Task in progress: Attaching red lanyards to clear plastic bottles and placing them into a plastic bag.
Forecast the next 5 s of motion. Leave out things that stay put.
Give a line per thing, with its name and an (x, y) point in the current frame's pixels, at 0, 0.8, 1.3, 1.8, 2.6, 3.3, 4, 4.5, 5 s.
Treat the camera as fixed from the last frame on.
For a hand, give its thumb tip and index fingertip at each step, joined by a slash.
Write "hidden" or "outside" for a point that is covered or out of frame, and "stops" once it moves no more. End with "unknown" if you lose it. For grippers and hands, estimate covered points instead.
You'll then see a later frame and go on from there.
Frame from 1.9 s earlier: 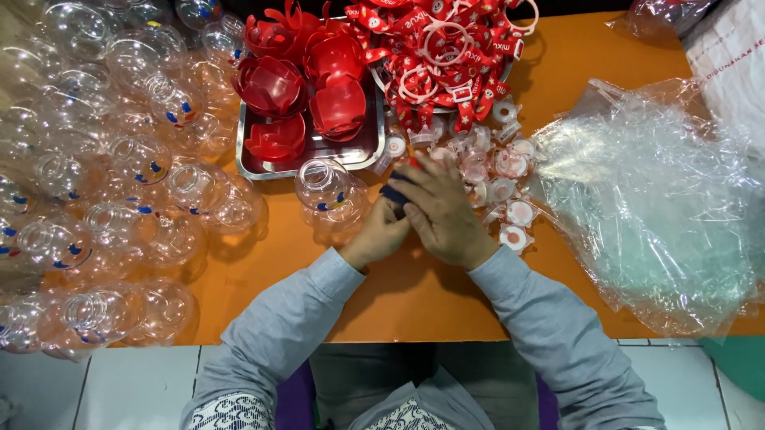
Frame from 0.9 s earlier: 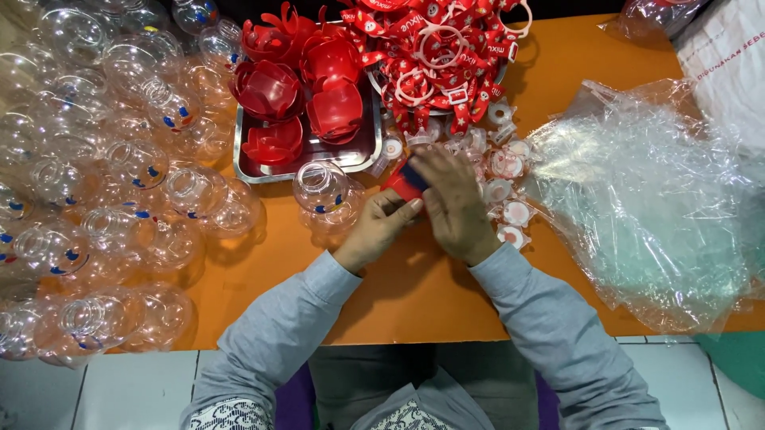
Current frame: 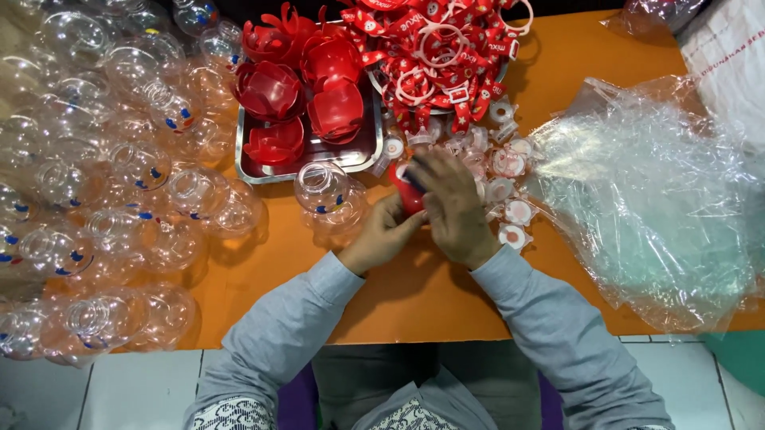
red plastic bottle sleeve: (409, 189) (426, 201) (433, 210) (418, 218) (418, 174) (409, 173) (403, 166) (410, 163) (404, 168)
dark blue cloth: (415, 180) (431, 162) (436, 163) (411, 192) (392, 189) (391, 197) (405, 183) (394, 187) (396, 185)
left hand: (433, 210)/(434, 209) (436, 218)/(438, 220) (437, 227)/(440, 224) (430, 227)/(428, 232) (380, 186)/(393, 196) (345, 173)/(390, 176) (346, 179)/(396, 177) (349, 177)/(382, 179) (374, 174)/(401, 181)
right hand: (425, 194)/(408, 162) (452, 172)/(425, 153) (454, 163)/(427, 157) (412, 199)/(400, 172) (396, 213)/(386, 180) (388, 238)/(385, 187) (389, 226)/(395, 172) (379, 233)/(377, 179) (383, 226)/(384, 170)

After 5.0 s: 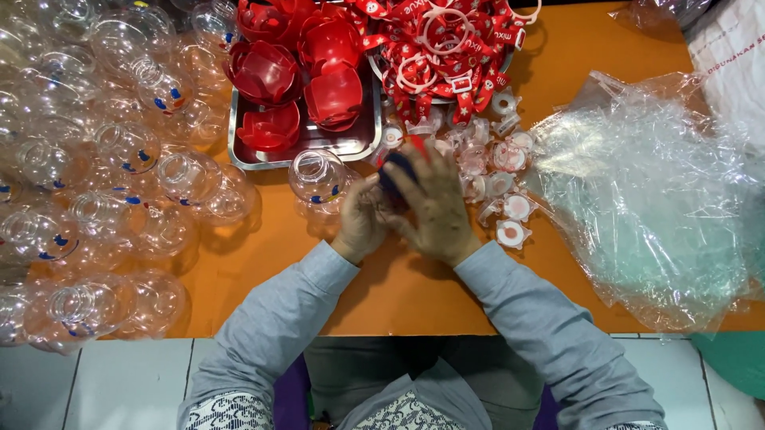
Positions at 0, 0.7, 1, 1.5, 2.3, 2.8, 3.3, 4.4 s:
red plastic bottle sleeve: (406, 160) (409, 184) (403, 171) (409, 170) (404, 190) (402, 187) (404, 177) (406, 166)
dark blue cloth: (397, 178) (435, 163) (392, 184) (389, 185) (416, 165) (414, 169) (392, 182) (396, 176)
left hand: (375, 165)/(403, 174) (409, 204)/(403, 196) (403, 211)/(395, 198) (400, 207)/(396, 191) (375, 167)/(404, 172) (367, 166)/(417, 182) (344, 161)/(403, 166) (384, 175)/(397, 171)
right hand: (383, 219)/(385, 162) (434, 186)/(432, 143) (403, 205)/(391, 173) (384, 219)/(381, 178) (412, 194)/(412, 153) (406, 201)/(410, 152) (381, 223)/(386, 164) (404, 199)/(394, 164)

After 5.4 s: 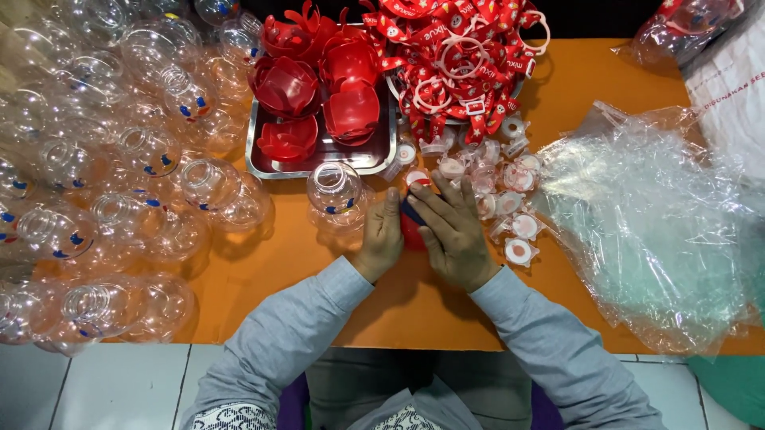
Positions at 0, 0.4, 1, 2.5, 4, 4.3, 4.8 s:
red plastic bottle sleeve: (412, 217) (431, 238) (428, 228) (428, 245) (431, 267) (431, 268) (423, 256)
dark blue cloth: (412, 209) (446, 199) (431, 213) (443, 251) stops
clear snowman-shaped plastic bottle: (338, 198) (338, 198) (338, 198) (376, 220) (401, 239) (402, 242) (415, 234)
left hand: (383, 192)/(409, 224) (400, 205)/(411, 245) (402, 205)/(403, 239) (391, 237)/(359, 181) (422, 274)/(416, 206) (421, 279)/(419, 209) (440, 270)/(422, 195)
right hand: (418, 226)/(406, 197) (453, 186)/(425, 188) (424, 204)/(423, 203) (446, 203)/(433, 229) (434, 207)/(423, 216) (432, 208)/(422, 215) (450, 203)/(431, 198)

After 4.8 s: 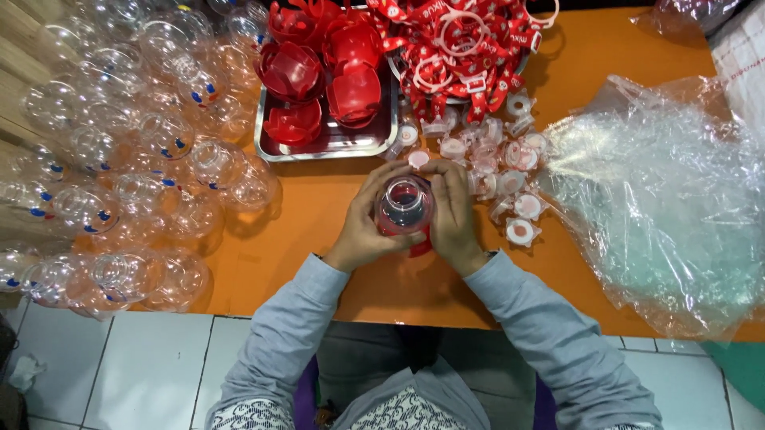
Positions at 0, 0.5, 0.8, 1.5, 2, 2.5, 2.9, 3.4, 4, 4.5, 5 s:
red plastic bottle sleeve: (414, 229) (409, 211) (401, 188) (355, 191) (361, 195) (373, 184) stops
clear snowman-shaped plastic bottle: (404, 207) (406, 191) (395, 179) (345, 183) (352, 186) (366, 175) stops
red lanyard with pink ring: (461, 32) (461, 32) (461, 32) (461, 32) (461, 32) (461, 32) (461, 32) (461, 32) (489, 2) outside outside
left hand: (428, 241)/(410, 168) (374, 217)/(366, 147) (410, 216)/(371, 148) (382, 215)/(331, 158) (381, 213)/(340, 165) (379, 207)/(317, 152) (364, 203)/(323, 133) (410, 101)/(401, 74) (482, 18)/outside (474, 25)/(485, 10) (438, 117)/(461, 49)
right hand: (440, 177)/(423, 173) (397, 238)/(415, 151) (405, 194)/(410, 143) (361, 205)/(355, 158) (376, 202)/(372, 155) (428, 158)/(428, 135) (448, 149)/(448, 137) (462, 56)/(479, 15) outside outside outside

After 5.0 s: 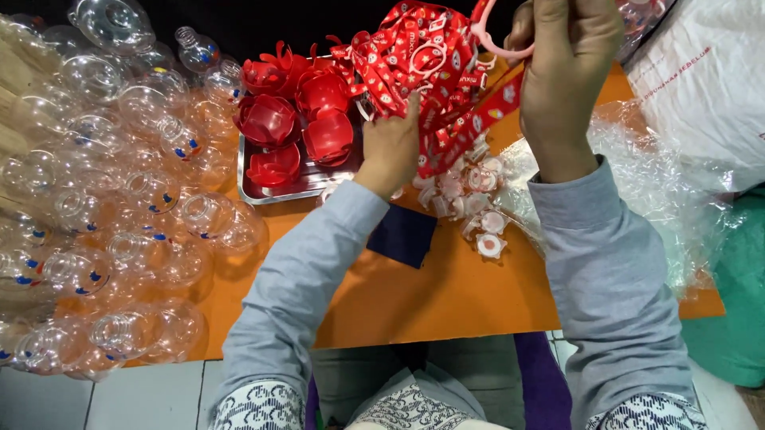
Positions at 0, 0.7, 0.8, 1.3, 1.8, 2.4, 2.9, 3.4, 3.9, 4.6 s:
red lanyard with pink ring: (496, 66) (457, 219) (468, 259) (452, 253) (422, 224) (383, 233) (388, 226) (367, 234) (424, 228) (406, 233)
left hand: (401, 150)/(414, 92) (392, 64)/(405, 69) (381, 69)/(392, 65) (391, 103)/(375, 62) (416, 217)/(428, 193) (376, 206)/(380, 209) (370, 202)/(373, 204) (356, 215)/(366, 207) (379, 258)/(383, 212) (272, 275)/(266, 262)
right hand: outside/(527, 14) (448, 258)/(444, 272) (468, 275)/(454, 292) (455, 221)/(435, 226) (436, 206)/(411, 182) (410, 234)/(403, 176) (427, 246)/(419, 217) (427, 260)/(422, 227) (441, 254)/(450, 230) (456, 232)/(454, 208)

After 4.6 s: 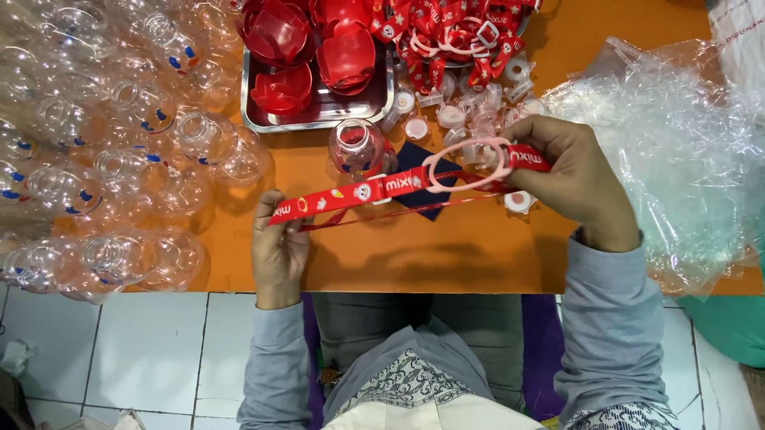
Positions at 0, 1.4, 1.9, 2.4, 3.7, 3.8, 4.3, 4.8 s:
red lanyard with pink ring: (436, 177) (415, 195) (382, 193) (360, 158) (359, 141) (359, 141) (353, 156) (354, 162)
left hand: (283, 212)/(277, 197) (322, 234)/(303, 197) (353, 185)/(360, 185) (328, 125)/(332, 116) (319, 123)/(323, 139) (317, 125)/(322, 137) (313, 134)/(317, 145) (322, 137)/(324, 149)
right hand: (494, 180)/(496, 152) (447, 165)/(446, 131) (410, 187)/(398, 150) (367, 127)/(380, 131) (381, 110)/(380, 123) (382, 111)/(381, 123) (371, 128)/(375, 151) (383, 129)/(384, 150)

